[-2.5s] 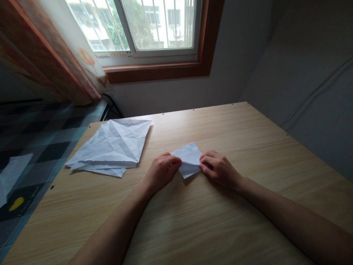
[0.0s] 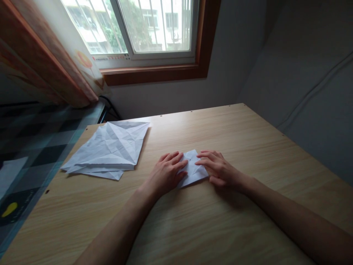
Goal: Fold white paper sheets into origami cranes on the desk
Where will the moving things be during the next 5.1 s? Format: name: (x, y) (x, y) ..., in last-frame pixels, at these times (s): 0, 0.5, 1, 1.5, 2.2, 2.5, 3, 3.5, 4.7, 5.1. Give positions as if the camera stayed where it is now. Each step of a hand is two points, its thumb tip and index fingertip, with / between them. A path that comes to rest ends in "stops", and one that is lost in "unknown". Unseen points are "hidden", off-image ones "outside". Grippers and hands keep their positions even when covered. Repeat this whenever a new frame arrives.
left hand: (185, 172)/(188, 163) (186, 177)/(190, 164) (191, 182)/(192, 165) (190, 181)/(194, 166) (195, 189)/(187, 160) (194, 191)/(188, 160) (195, 198)/(183, 179) (187, 176)/(180, 175) (188, 181)/(186, 147) (187, 173)/(185, 146)
right hand: (212, 176)/(196, 166) (200, 165)/(198, 166) (198, 161)/(199, 158) (203, 172)/(197, 172) (202, 170)/(199, 173) (202, 188)/(199, 173) (204, 178)/(201, 173) (208, 167)/(203, 168) (193, 186)/(193, 179) (196, 185)/(195, 180)

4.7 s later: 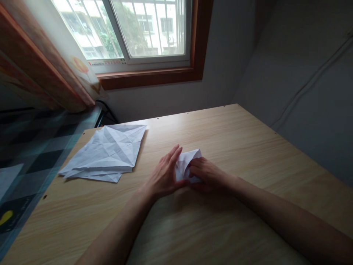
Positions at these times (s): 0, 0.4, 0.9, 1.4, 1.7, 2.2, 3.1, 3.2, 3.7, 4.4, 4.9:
small folded white origami paper: (186, 166) (187, 166) (188, 166) (186, 168) (187, 165) (185, 165) (188, 162) (188, 162) (188, 159) (191, 160) (192, 167)
left hand: (186, 181)/(182, 148) (185, 173)/(182, 147) (179, 170)/(180, 148) (180, 163)/(179, 167) (182, 168)/(182, 170) (176, 160)/(175, 167) (190, 175)/(187, 176) (189, 174)/(186, 177) (185, 172)/(189, 171) (186, 175)/(189, 176) (181, 166)/(181, 151)
right hand: (191, 186)/(191, 179) (194, 185)/(193, 180) (195, 172)/(197, 170) (196, 171)/(190, 168) (195, 172)/(193, 172) (194, 182)/(193, 180) (200, 165)/(199, 168) (200, 167)/(198, 167) (197, 160)/(194, 158) (196, 157)/(199, 156) (196, 159)/(198, 160)

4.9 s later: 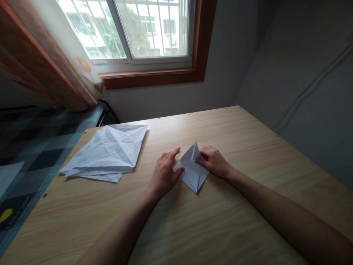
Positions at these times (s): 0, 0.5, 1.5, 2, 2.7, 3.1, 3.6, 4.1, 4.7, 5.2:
small folded white origami paper: (192, 169) (191, 170) (193, 169) (193, 171) (186, 160) (193, 166) (192, 169) (193, 169) (192, 170) (191, 165)
left hand: (181, 167)/(182, 152) (190, 178)/(189, 168) (196, 186)/(187, 168) (194, 185)/(188, 156) (177, 161)/(174, 163) (181, 170)/(189, 167) (187, 175)/(192, 170) (184, 175)/(185, 165) (192, 198)/(188, 177) (186, 174)/(180, 179)
right hand: (197, 160)/(199, 161) (198, 173)/(194, 166) (197, 162)/(199, 146) (199, 163)/(195, 153) (195, 164)/(194, 161) (206, 167)/(197, 167) (190, 183)/(184, 159) (206, 197)/(194, 160) (199, 185)/(202, 181) (199, 171)/(204, 173)

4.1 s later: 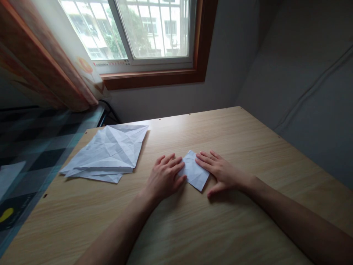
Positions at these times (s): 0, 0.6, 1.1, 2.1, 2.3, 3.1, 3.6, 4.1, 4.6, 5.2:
left hand: (184, 176)/(186, 166) (192, 200)/(188, 178) (186, 175)/(181, 180) (184, 174)/(186, 166) (183, 177)/(186, 163) (183, 181)/(187, 162) (183, 181)/(188, 163) (187, 183)/(189, 163) (187, 184)/(189, 163) (191, 188)/(191, 167)
right hand: (207, 198)/(195, 161) (200, 186)/(202, 182) (200, 172)/(204, 174) (200, 204)/(189, 198) (205, 192)/(191, 185) (208, 167)/(196, 163) (200, 173)/(198, 175) (197, 168)/(193, 160) (197, 171)/(192, 158) (202, 169)/(194, 155)

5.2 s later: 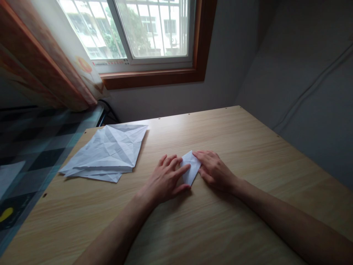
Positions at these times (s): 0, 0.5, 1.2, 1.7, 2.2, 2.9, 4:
left hand: (190, 187)/(190, 166) (190, 191)/(186, 154) (192, 197)/(182, 176) (191, 197)/(181, 177) (181, 174)/(179, 175) (177, 172)/(176, 179) (190, 181)/(183, 148)
right hand: (201, 168)/(193, 155) (203, 171)/(198, 173) (202, 184)/(204, 177) (202, 174)/(204, 176) (207, 162)/(204, 167) (190, 180)/(190, 179) (192, 186)/(187, 176)

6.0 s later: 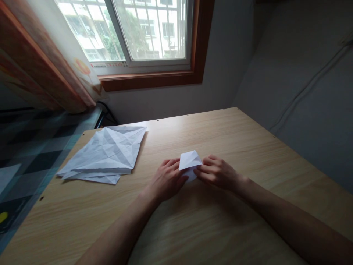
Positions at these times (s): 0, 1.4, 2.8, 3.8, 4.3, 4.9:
small folded white origami paper: (190, 164) (190, 167) (190, 163) (189, 173) (192, 179) (192, 179)
left hand: (186, 176)/(189, 170) (190, 186)/(189, 173) (189, 181)/(190, 172) (181, 166)/(178, 173) (186, 173)/(180, 174) (185, 176)/(188, 166)
right hand: (199, 172)/(198, 174) (198, 168)/(197, 167) (196, 160)/(194, 155) (195, 165)/(191, 160) (201, 170)/(196, 175) (191, 199)/(189, 163)

